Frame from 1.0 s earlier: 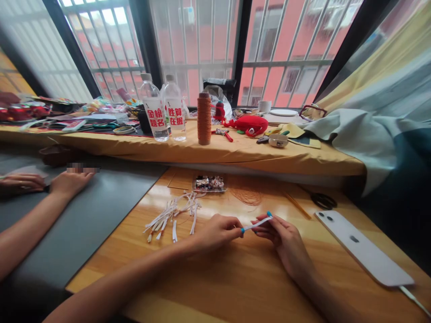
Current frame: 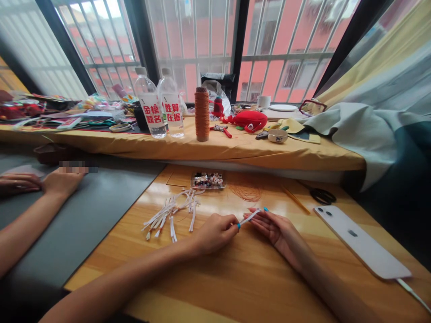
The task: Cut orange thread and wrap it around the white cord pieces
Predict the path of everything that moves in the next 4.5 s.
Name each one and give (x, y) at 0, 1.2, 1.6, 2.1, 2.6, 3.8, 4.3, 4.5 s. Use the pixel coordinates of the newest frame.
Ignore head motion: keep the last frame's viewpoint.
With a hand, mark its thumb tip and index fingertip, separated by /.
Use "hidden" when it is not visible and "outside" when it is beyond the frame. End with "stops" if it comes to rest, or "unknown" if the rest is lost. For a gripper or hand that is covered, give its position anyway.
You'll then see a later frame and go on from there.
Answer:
white cord piece: (251, 216) (248, 222) (250, 220) (265, 218) (245, 241) (251, 223) (255, 219) (256, 222)
left hand: (236, 226)/(238, 233) (236, 232)/(236, 240) (238, 232)/(238, 238) (246, 253)/(256, 250) (251, 234)/(258, 246) (243, 238)/(239, 240) (243, 231)/(242, 238) (248, 239)/(240, 242)
right hand: (261, 210)/(253, 209) (255, 214)/(251, 211) (258, 211)/(254, 208) (276, 204)/(272, 203) (252, 219)/(247, 221) (261, 213)/(258, 213) (269, 209)/(266, 210) (270, 210)/(267, 210)

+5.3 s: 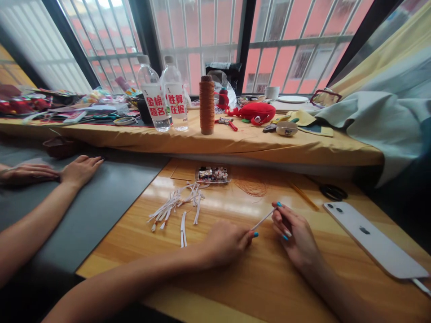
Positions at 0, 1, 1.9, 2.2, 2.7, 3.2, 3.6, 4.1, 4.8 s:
white cord piece: (264, 218) (256, 216) (259, 216) (259, 219) (262, 218) (266, 218) (266, 213) (254, 212) (249, 210)
left hand: (253, 234)/(247, 243) (248, 221)/(252, 225) (246, 224)/(248, 229) (247, 221)/(252, 232) (253, 225)/(256, 235) (256, 227)/(266, 237) (258, 228)/(266, 230) (255, 220)/(251, 219) (249, 214)/(246, 214)
right hand: (277, 205)/(273, 204) (266, 207)/(263, 212) (273, 206)/(267, 213) (270, 205)/(270, 218) (272, 207)/(271, 219) (277, 203)/(278, 214) (268, 210)/(259, 207) (254, 219)/(249, 208) (250, 221)/(249, 228)

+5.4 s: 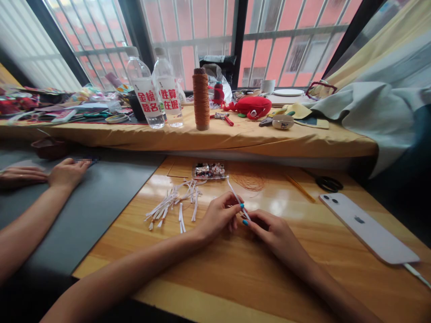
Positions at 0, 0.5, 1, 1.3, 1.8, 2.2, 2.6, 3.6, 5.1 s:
white cord piece: (240, 203) (247, 202) (253, 210) (249, 221) (249, 214) (247, 214) (250, 215) (248, 219) (250, 212)
left hand: (244, 206)/(242, 205) (244, 205)/(245, 205) (244, 210)/(246, 212) (247, 219)/(253, 221) (246, 212)/(249, 217) (245, 210)/(249, 216) (241, 212)/(254, 213) (246, 220)/(246, 221) (241, 213)/(241, 212)
right hand: (245, 221)/(239, 221) (251, 212)/(243, 214) (259, 211)/(248, 207) (257, 210)/(252, 207) (253, 216)/(250, 226) (252, 214)/(257, 230) (253, 215)/(254, 226) (253, 214)/(256, 233) (259, 212)/(268, 223)

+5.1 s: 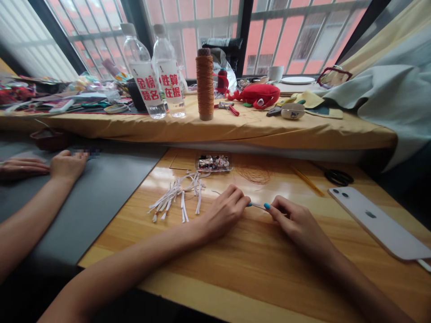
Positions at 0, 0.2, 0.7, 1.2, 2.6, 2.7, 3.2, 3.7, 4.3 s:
white cord piece: (257, 205) (257, 206) (254, 209) (256, 211) (254, 211) (254, 209) (259, 213) (256, 217) (260, 215)
left hand: (248, 207)/(247, 206) (247, 207)/(246, 207) (244, 208)/(242, 212) (254, 213)/(249, 210) (246, 208)/(248, 214) (247, 205)/(248, 214) (248, 214)/(255, 210) (243, 216)/(250, 219) (255, 219)/(253, 213)
right hand: (267, 205)/(276, 217) (267, 206)/(277, 219) (264, 207)/(271, 218) (265, 217)/(262, 221) (264, 213)/(261, 221) (264, 214)/(259, 220) (264, 210)/(272, 225) (262, 217)/(266, 231) (264, 212)/(276, 231)

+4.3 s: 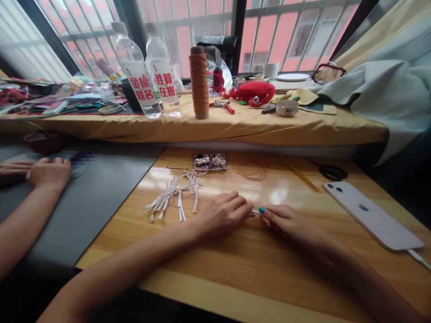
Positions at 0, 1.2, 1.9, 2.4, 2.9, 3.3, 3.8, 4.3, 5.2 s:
left hand: (251, 216)/(250, 209) (247, 219)/(248, 214) (256, 221)/(262, 218) (249, 208)/(248, 211) (254, 215)/(249, 208) (247, 210)/(243, 211) (250, 212)/(243, 217) (255, 213)/(259, 220) (252, 205)/(250, 195)
right hand: (260, 208)/(271, 226) (263, 213)/(253, 216) (255, 218)/(255, 234) (254, 214)/(252, 217) (257, 205)/(259, 221) (254, 203)/(255, 217) (258, 200)/(262, 219) (262, 198)/(264, 214) (261, 208)/(251, 206)

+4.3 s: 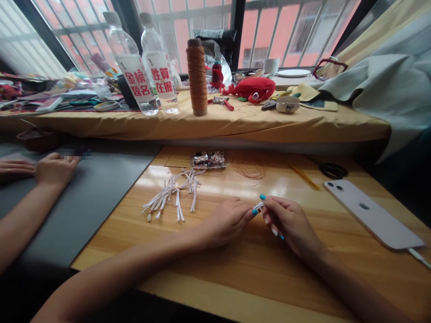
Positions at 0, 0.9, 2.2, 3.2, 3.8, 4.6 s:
white cord piece: (259, 206) (258, 206) (253, 201) (254, 208) (253, 201) (251, 201)
left hand: (254, 212)/(257, 219) (251, 204)/(249, 194) (246, 203)/(250, 204) (247, 204)/(255, 199) (246, 201)/(252, 199) (245, 201)/(250, 202)
right hand: (261, 197)/(263, 213) (260, 206)/(249, 204) (258, 204)/(250, 205) (254, 207)/(252, 217) (255, 202)/(250, 209) (255, 205)/(247, 209)

